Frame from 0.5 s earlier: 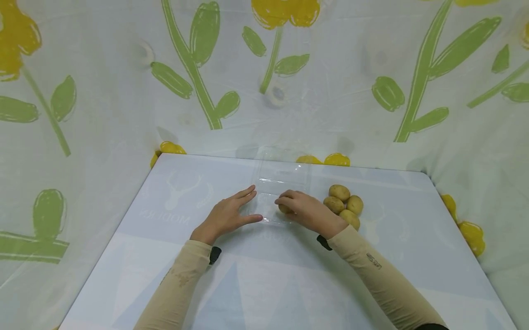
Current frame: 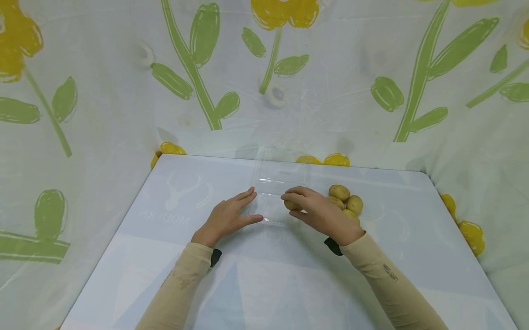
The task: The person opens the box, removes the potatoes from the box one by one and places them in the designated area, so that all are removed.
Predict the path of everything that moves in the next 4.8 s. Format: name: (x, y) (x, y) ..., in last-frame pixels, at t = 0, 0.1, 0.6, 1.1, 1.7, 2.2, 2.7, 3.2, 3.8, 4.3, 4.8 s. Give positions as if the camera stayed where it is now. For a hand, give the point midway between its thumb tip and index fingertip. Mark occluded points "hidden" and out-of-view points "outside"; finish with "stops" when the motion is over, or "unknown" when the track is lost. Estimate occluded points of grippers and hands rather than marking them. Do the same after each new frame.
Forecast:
brown potato: (293, 204) (295, 204) (316, 206) (334, 209) (346, 222) (350, 227) (353, 233) (352, 239) stops
right hand: (285, 208) (287, 210) (308, 210) (327, 215) (338, 227) (344, 231) (347, 236) (346, 242) (348, 234) (374, 203) (384, 196)

